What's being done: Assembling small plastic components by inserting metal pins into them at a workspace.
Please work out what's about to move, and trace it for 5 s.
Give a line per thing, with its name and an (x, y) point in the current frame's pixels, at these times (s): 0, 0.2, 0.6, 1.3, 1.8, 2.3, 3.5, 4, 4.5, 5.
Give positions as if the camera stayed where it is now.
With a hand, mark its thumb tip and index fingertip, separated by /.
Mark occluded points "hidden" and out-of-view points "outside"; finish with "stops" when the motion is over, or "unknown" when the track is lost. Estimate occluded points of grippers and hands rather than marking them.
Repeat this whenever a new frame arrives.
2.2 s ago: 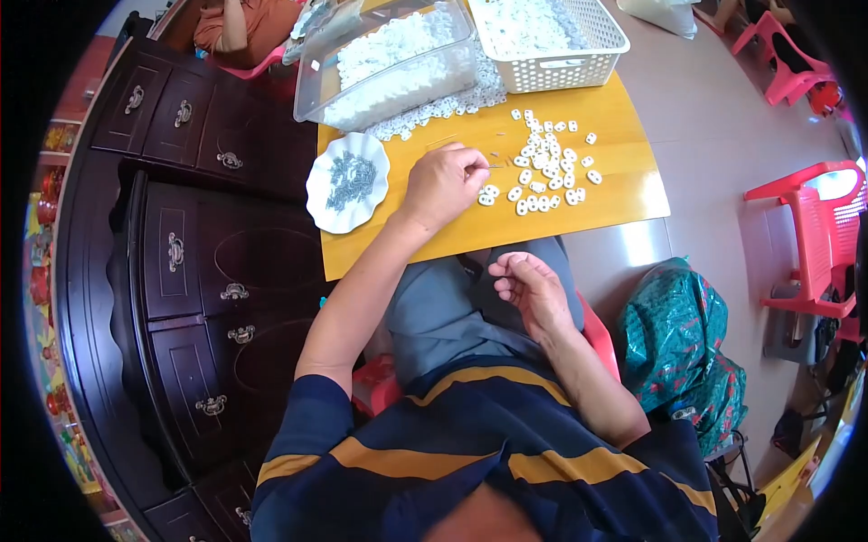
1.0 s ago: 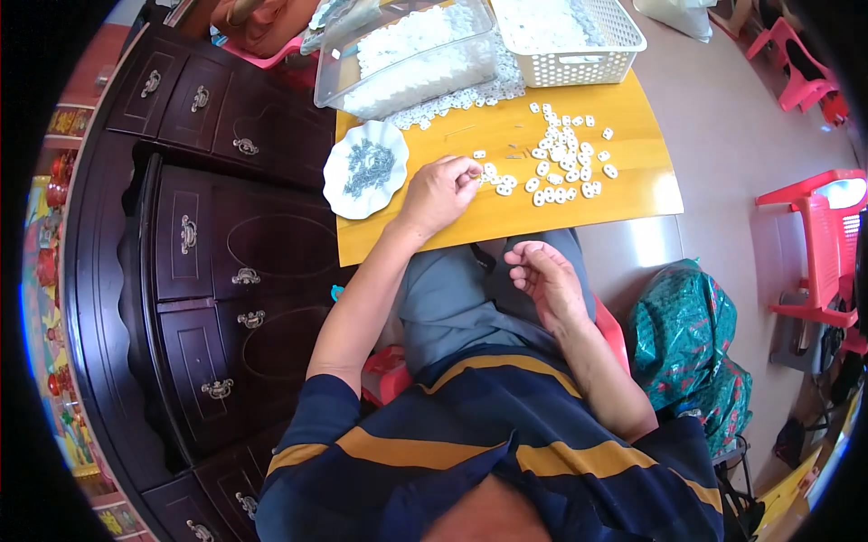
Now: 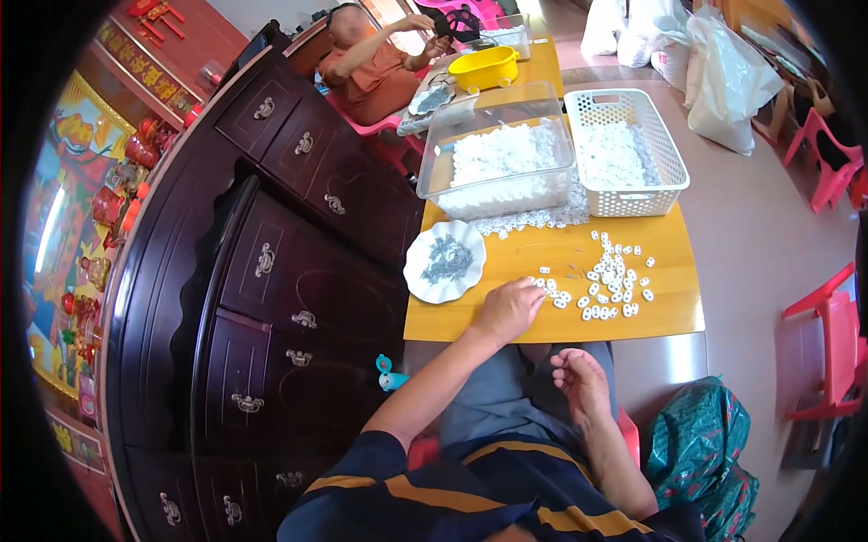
small white plastic piece: hidden hidden (538, 292) (568, 350) (567, 354) stops
left hand: (541, 299)/(540, 298) (541, 300)/(540, 297) (533, 294)/(535, 293) (563, 345)/(566, 344) (561, 352)/(568, 347) (556, 358)/(564, 351) stops

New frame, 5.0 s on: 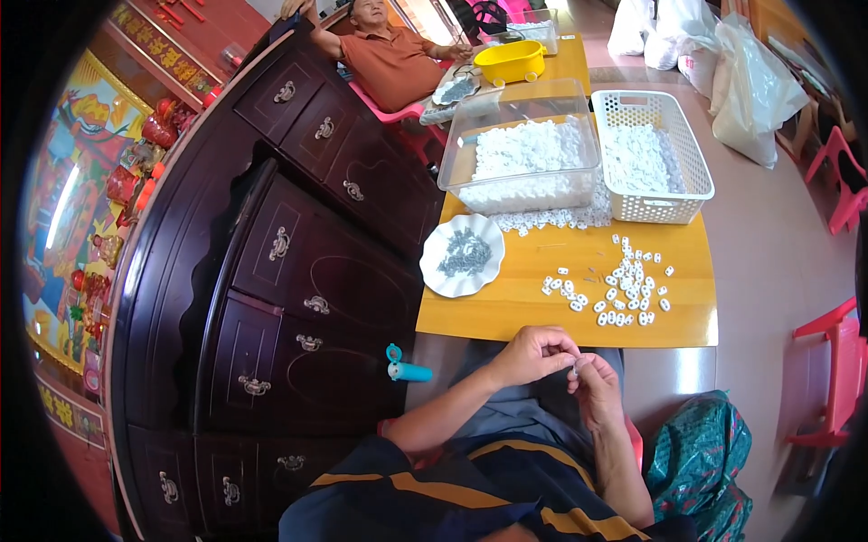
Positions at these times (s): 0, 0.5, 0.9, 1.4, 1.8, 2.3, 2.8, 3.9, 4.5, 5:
left hand: (574, 361)/(575, 358) (570, 350)/(569, 352) (564, 352)/(563, 353) (564, 354)/(563, 356) (565, 355)/(566, 356) (566, 355)/(566, 357) (566, 357)/(566, 358) (568, 351)/(572, 349) (568, 319)/(576, 308) (566, 320)/(563, 314)
right hand: (582, 359)/(576, 363) (580, 364)/(576, 362) (579, 361)/(578, 355) (576, 364)/(575, 358) (577, 363)/(575, 356) (576, 364)/(575, 357) (575, 366)/(574, 361) (578, 362)/(578, 355) (590, 358)/(590, 352) (587, 358)/(587, 352)

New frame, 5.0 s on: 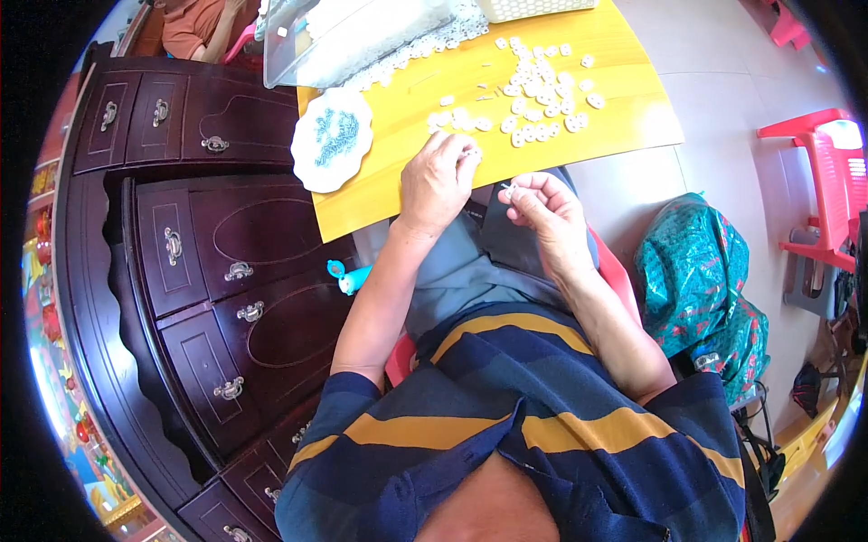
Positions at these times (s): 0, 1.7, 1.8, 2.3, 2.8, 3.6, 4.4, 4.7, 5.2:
white oval two-hole plastic piece: (473, 148) (496, 192) (496, 192) (498, 196) (498, 196) (507, 190) hidden hidden hidden
left hand: (475, 154)/(468, 149) (493, 198)/(499, 187) (493, 198)/(499, 188) (504, 206)/(505, 178) (502, 204)/(506, 186) (507, 196)/(511, 181) outside (436, 102)/(438, 93) (469, 131)/(471, 119)
right hand: (517, 191)/(515, 184) (508, 197)/(500, 193) (508, 197)/(500, 194) (512, 193)/(502, 196) (517, 193)/(503, 198) (522, 189)/(506, 193) (518, 196)/(505, 202) (511, 189)/(499, 195) (511, 200)/(498, 205)

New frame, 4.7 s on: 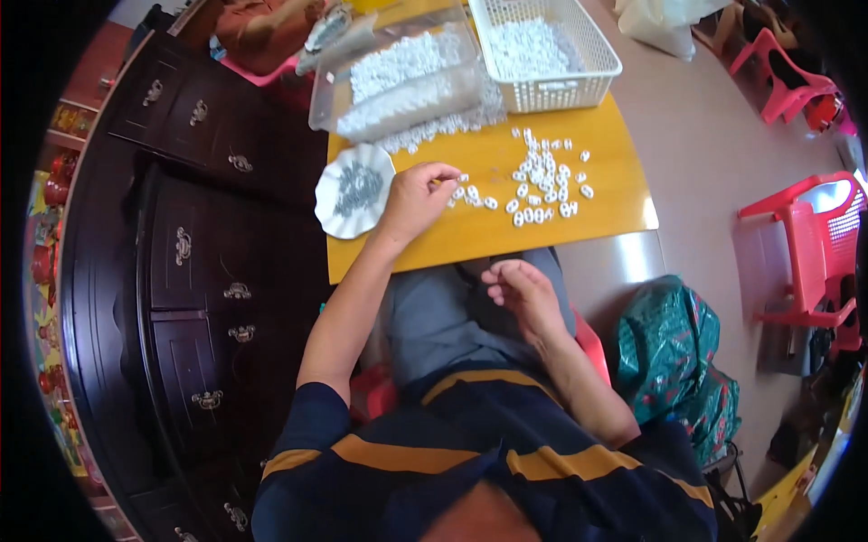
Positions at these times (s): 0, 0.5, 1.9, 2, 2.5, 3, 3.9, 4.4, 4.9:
small white plastic piece: hidden (480, 207) (514, 268) (514, 270) (513, 271) (510, 269) (528, 285) (522, 319) (519, 316)
left hand: (456, 183)/(459, 175) (479, 213)/(482, 202) (513, 236)/(517, 219) (516, 236)/(521, 221) (520, 211)/(516, 208) (493, 206)/(486, 203) (487, 285)/(489, 282) (498, 318)/(498, 310) (508, 314)/(509, 307)
right hand: (508, 267)/(496, 271) (506, 276)/(495, 280) (520, 268)/(520, 270) (520, 268)/(521, 269) (516, 269)/(519, 272) (511, 269)/(513, 269) (529, 283)/(528, 282) (527, 321)/(524, 310) (526, 317)/(522, 307)

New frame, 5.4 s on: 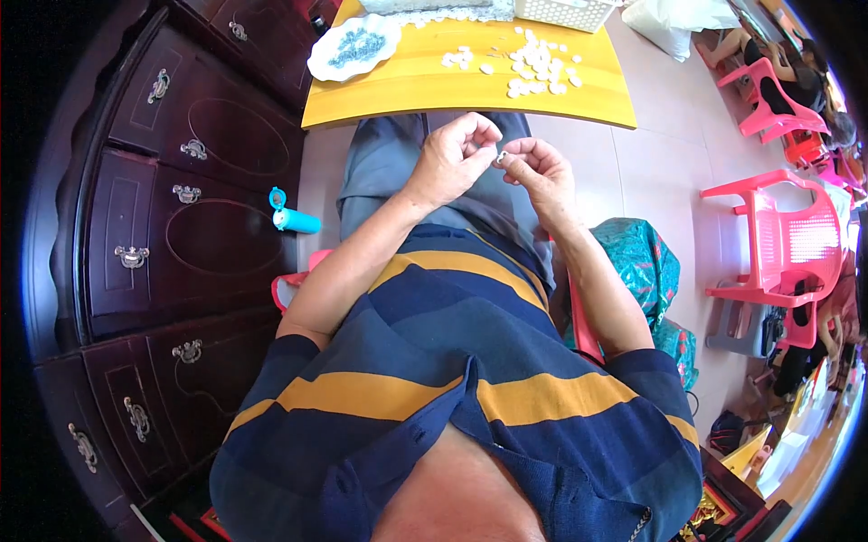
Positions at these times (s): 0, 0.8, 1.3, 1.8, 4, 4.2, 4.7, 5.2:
small white plastic piece: (502, 159) (499, 160) (502, 151) (522, 140) (514, 138) (501, 144) stops
thin metal pin: (496, 153) (496, 156) (499, 146) (520, 136) hidden (500, 138) (494, 147) (496, 145)
white oval two-hole plastic piece: (513, 93) (513, 93) (513, 93) (517, 88) (479, 134) (474, 135) (479, 146) hidden
left hand: (493, 146)/(495, 140) (493, 149)/(495, 144) (493, 139)/(497, 129) (514, 91)/(507, 89) (480, 141)/(487, 127) (475, 142)/(478, 127) (480, 151)/(485, 138) (475, 150)/(478, 145)
right hand: (507, 157)/(505, 150) (500, 161)/(499, 156) (507, 150)/(505, 144) (526, 140)/(526, 137) (515, 144)/(515, 140) (508, 144)/(507, 141) stops

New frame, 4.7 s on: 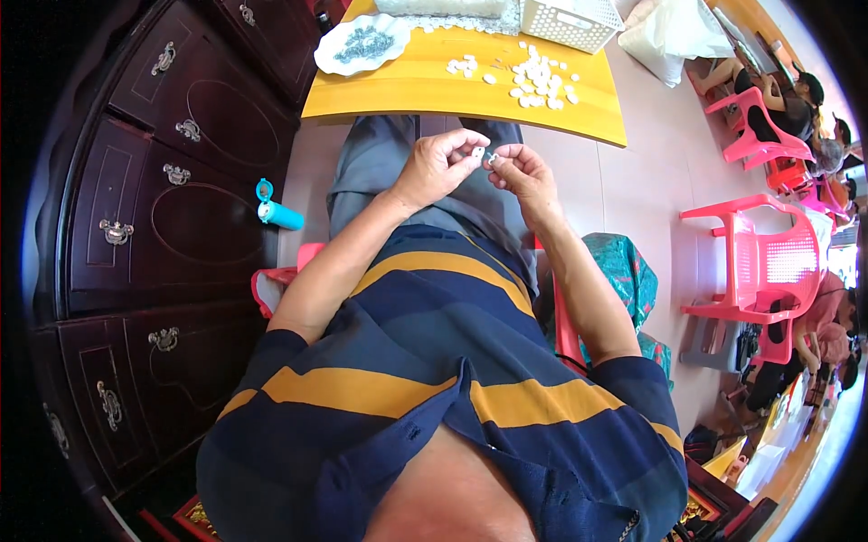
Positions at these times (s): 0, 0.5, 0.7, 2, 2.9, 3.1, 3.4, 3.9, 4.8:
left hand: (476, 157)/(483, 145) (471, 156)/(475, 151) (467, 152)/(470, 147) (476, 156)/(479, 147) (478, 162)/(484, 154) (479, 162)/(484, 154) (478, 163)/(484, 154) (480, 166)/(483, 160) (481, 177)/(488, 156)

